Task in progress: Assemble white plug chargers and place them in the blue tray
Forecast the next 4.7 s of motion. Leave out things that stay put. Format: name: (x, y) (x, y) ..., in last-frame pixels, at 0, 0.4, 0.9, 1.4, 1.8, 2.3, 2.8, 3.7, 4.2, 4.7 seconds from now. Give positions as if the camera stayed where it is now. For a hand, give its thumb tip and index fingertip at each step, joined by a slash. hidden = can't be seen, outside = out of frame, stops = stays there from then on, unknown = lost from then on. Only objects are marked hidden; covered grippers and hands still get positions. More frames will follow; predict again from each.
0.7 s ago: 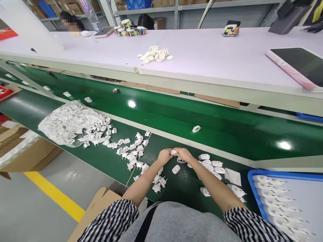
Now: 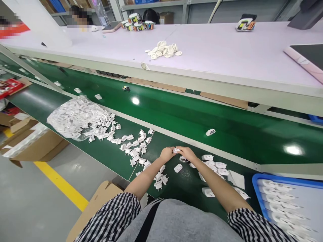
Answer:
white plug charger: (176, 150) (176, 150) (176, 148) (178, 148) (177, 152) (177, 151) (177, 151) (190, 154) stops
white charger housing: (210, 132) (210, 132) (210, 132) (210, 132) (210, 132) (210, 132) (210, 132) (272, 146) (198, 141) (182, 150)
left hand: (175, 153)/(175, 150) (176, 153)/(176, 149) (176, 152)/(177, 148) (178, 154)/(178, 150) (177, 157)/(174, 148) (176, 153)/(176, 148) (176, 153)/(174, 152) (180, 155)/(186, 151) (152, 153)/(155, 149) (163, 170)/(163, 164)
right hand: (177, 151)/(174, 148) (177, 151)/(173, 148) (177, 149)/(174, 147) (178, 148)/(175, 145) (179, 152)/(175, 150) (179, 152)/(175, 149) (178, 154)/(177, 152) (263, 146)/(267, 144) (197, 142)/(196, 137) (181, 143)/(185, 143)

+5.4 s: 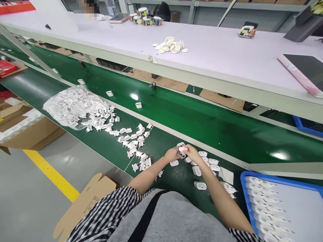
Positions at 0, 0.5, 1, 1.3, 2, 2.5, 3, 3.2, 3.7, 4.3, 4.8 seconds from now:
white charger housing: (180, 145) (180, 145) (180, 145) (180, 145) (180, 145) (183, 142) (182, 142) (183, 142) (182, 141) (182, 138) (184, 141)
white charger housing: (139, 105) (139, 105) (139, 105) (139, 105) (139, 105) (139, 105) (139, 105) (139, 105) (139, 105) (184, 117) (174, 140)
left hand: (179, 157)/(180, 152) (175, 158)/(176, 152) (176, 157)/(178, 154) (176, 158)/(177, 155) (147, 135)/(148, 132) (179, 145)/(180, 143) (180, 145)/(180, 139) (180, 145)/(181, 141) (181, 144)/(178, 143) (182, 126)/(182, 120) (172, 147)/(171, 138)
right hand: (183, 149)/(181, 148) (179, 155)/(178, 154) (180, 157)/(179, 155) (180, 156)/(178, 155) (181, 153)/(179, 146) (182, 141)/(181, 142) (184, 143)/(181, 142) (184, 144)/(181, 142) (183, 144)/(180, 143) (186, 145)/(183, 143) (193, 141)/(190, 136)

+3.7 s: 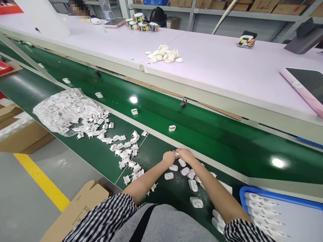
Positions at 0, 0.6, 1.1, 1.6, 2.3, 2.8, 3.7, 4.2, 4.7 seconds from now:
white charger housing: (172, 128) (179, 128) (168, 152) (165, 158) (165, 159) (167, 159) (175, 161) stops
white charger housing: (134, 112) (134, 112) (134, 112) (134, 112) (134, 112) (134, 112) (134, 112) (185, 128) (175, 146)
white two-pin plug cap: hidden hidden (145, 133) (155, 137) (165, 158) hidden hidden hidden hidden
white two-pin plug cap: hidden hidden hidden hidden hidden hidden (164, 139) (196, 146) (173, 149)
left hand: (177, 156)/(174, 154) (179, 135)/(179, 129) (167, 158)/(167, 148) (154, 138)/(154, 134) (164, 161)/(165, 156) (163, 162)/(165, 161) (161, 141)/(163, 139) (181, 134)/(180, 130) (171, 154)/(171, 146)
right hand: (178, 156)/(175, 154) (181, 156)/(179, 154) (189, 153)/(186, 147) (173, 150)/(173, 144) (167, 160)/(162, 156) (169, 159)/(167, 160) (173, 145)/(172, 141) (194, 145)/(194, 144) (175, 150)/(172, 149)

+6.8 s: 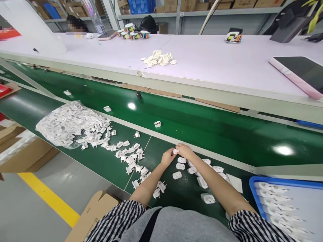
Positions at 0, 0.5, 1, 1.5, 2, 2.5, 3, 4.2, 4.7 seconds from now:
white charger housing: (175, 151) (177, 150) (176, 152) (176, 152) (190, 144) (233, 207) (248, 192) hidden hidden
white charger housing: (157, 124) (157, 124) (157, 124) (157, 124) (181, 128) (161, 154) stops
row of white chargers: (241, 206) (241, 206) (241, 206) (241, 206) (241, 206) (241, 206) (241, 206) outside (302, 209)
left hand: (175, 154)/(175, 149) (175, 153)/(175, 153) (176, 154)/(174, 154) (174, 155)/(174, 153) (178, 133)/(178, 130) (171, 172)/(172, 163) (236, 238)/(225, 201) outside/(319, 207) outside/(292, 241)
right hand: (178, 151)/(176, 150) (178, 151)/(176, 152) (177, 152)/(174, 152) (177, 151)/(174, 152) (192, 148)/(192, 144) (237, 211)/(234, 202) (254, 202)/(250, 192) outside/(319, 196) (309, 186)/(291, 185)

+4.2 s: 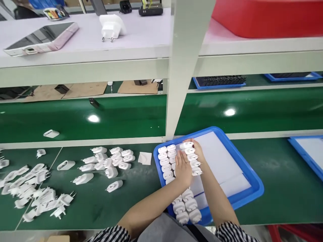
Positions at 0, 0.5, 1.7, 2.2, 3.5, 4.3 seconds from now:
row of white chargers: (192, 158) (184, 156) stops
row of white chargers: hidden hidden (117, 178) (127, 170) (200, 193) (199, 191)
left hand: (196, 171)/(186, 150) (148, 195)/(151, 190) (115, 188)/(108, 169) (126, 186)/(119, 162) (205, 197)/(199, 178) (193, 159)/(193, 154)
right hand: (193, 137)/(184, 141) (184, 137)/(181, 140) (126, 152)/(126, 149) (126, 152)/(123, 152) (198, 167)/(194, 166) (217, 206)/(215, 194)

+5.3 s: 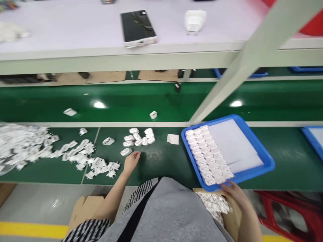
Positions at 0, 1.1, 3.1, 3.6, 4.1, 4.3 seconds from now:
bunch of white chargers: (128, 144) (126, 143) (137, 157) (229, 125) (221, 127) (223, 128)
bunch of white chargers: (150, 136) (150, 136) (155, 133) (248, 146) (222, 142) (221, 143)
left hand: (139, 153)/(140, 154) (128, 152)/(126, 135) (141, 158)/(139, 152) (232, 134)/(225, 118) (221, 136)/(217, 122) (221, 136)/(220, 120)
right hand: (222, 184)/(226, 181) (150, 129)/(150, 123) (153, 136)/(157, 121) (245, 147)/(261, 137) (225, 152)/(230, 132) (224, 152)/(226, 134)

